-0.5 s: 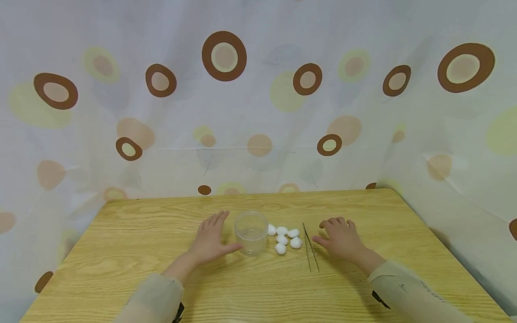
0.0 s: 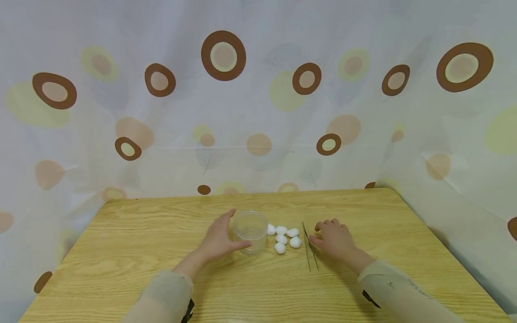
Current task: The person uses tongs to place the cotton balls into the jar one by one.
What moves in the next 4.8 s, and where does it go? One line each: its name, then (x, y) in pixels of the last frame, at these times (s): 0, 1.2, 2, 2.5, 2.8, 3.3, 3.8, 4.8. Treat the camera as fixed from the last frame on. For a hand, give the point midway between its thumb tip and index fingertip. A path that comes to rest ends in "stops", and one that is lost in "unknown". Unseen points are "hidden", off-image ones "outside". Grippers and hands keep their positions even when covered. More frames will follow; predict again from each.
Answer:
metal tongs: (309, 246) (311, 245) (317, 239) (321, 229) (324, 227) (323, 226) (318, 224) (324, 219)
right hand: (317, 232) (316, 237) (320, 231) (325, 221) (330, 219) (325, 218) (318, 216) (326, 212)

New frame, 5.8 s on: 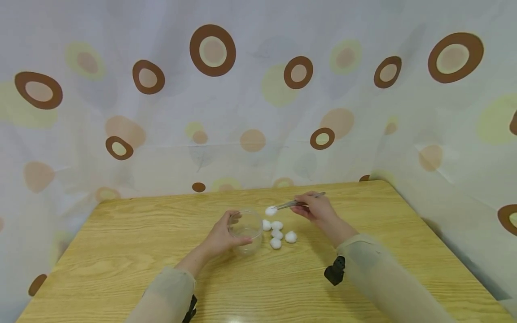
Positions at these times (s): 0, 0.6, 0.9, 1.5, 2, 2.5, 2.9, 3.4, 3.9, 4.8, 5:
metal tongs: (300, 201) (293, 201) (287, 202) (277, 203) (276, 205) (279, 204) (303, 206) (318, 218) (314, 222) (316, 218) (318, 217)
white cotton ball: (271, 211) (265, 211) (259, 212) (250, 216) (249, 218) (245, 230) (243, 229) stops
right hand: (301, 195) (297, 194) (292, 194) (282, 196) (280, 198) (285, 196) (306, 199) (318, 210) (315, 215) (316, 212) (318, 210)

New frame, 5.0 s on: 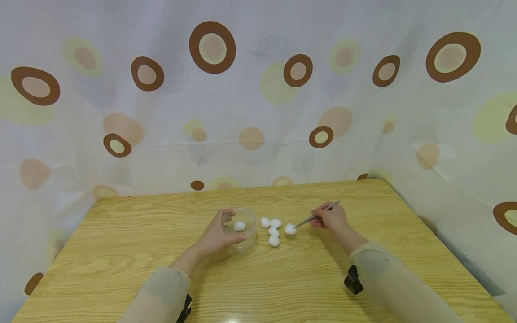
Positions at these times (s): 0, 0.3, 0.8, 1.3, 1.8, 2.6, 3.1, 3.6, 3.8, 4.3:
clear plastic jar: (240, 230) (241, 231) (244, 233) (243, 233) (249, 233) (251, 233) (252, 232) (251, 232) (251, 233) (244, 232)
metal tongs: (317, 214) (317, 210) (312, 201) (302, 196) (290, 195) (280, 200) (300, 202) (304, 209) (303, 210) (296, 212)
white cotton ball: (239, 226) (240, 227) (243, 229) (243, 228) (249, 229) (250, 228) (251, 228) (250, 228) (249, 228) (243, 226)
white cotton ball: (290, 230) (289, 222) (282, 211) (272, 208) (260, 208) (248, 234) (251, 234) (250, 234) (250, 234) (243, 233)
left hand: (246, 220) (247, 221) (250, 223) (250, 222) (256, 222) (257, 222) (258, 222) (258, 222) (256, 222) (250, 221)
right hand: (317, 208) (321, 203) (317, 194) (307, 189) (295, 188) (284, 194) (303, 195) (308, 200) (307, 202) (301, 205)

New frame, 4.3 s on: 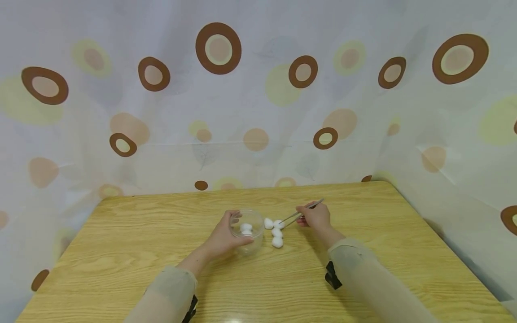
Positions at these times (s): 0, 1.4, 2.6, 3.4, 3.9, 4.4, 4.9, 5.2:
metal tongs: (300, 214) (309, 208) (307, 201) (282, 207) (279, 207) (280, 207) (294, 202) (295, 205)
white cotton ball: (279, 224) (284, 216) (280, 207) (254, 217) (252, 219) (251, 229) stops
right hand: (305, 206) (311, 202) (311, 194) (285, 200) (284, 200) (285, 199) (297, 194) (298, 198)

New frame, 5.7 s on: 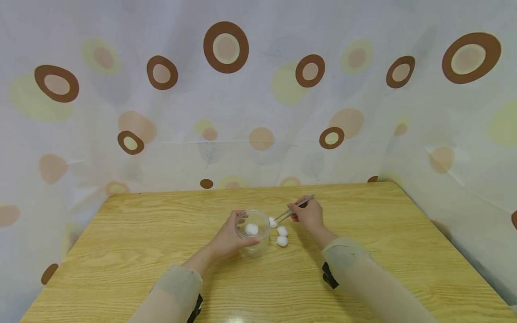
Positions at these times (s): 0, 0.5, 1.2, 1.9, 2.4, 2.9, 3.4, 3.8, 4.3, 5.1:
metal tongs: (293, 210) (288, 209) (302, 207) (306, 207) (303, 208) (303, 207) (301, 205) (295, 202) (285, 206) (290, 205)
white cotton ball: (273, 223) (272, 223) (278, 217) (280, 217) (276, 217) (275, 215) (274, 211) (267, 208) (256, 216) (252, 228)
right hand: (297, 204) (290, 205) (305, 201) (309, 201) (306, 201) (305, 200) (305, 199) (299, 195) (289, 199) (294, 197)

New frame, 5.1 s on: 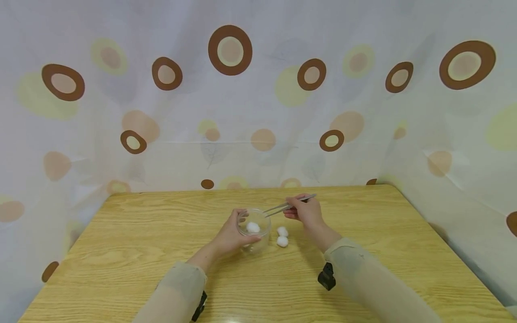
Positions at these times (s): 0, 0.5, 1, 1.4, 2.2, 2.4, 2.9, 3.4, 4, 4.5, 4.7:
metal tongs: (290, 205) (305, 206) (308, 212) (304, 215) (304, 215) (306, 215) (310, 214) (311, 210) (308, 206) (303, 204) (300, 204)
white cotton ball: (283, 231) (283, 231) (283, 231) (282, 231) (281, 230) (282, 227) (285, 224) (284, 217) (280, 212) (275, 209) (271, 210)
right hand: (294, 197) (309, 198) (309, 205) (305, 210) (304, 210) (308, 209) (313, 208) (315, 204) (311, 201) (305, 198) (303, 197)

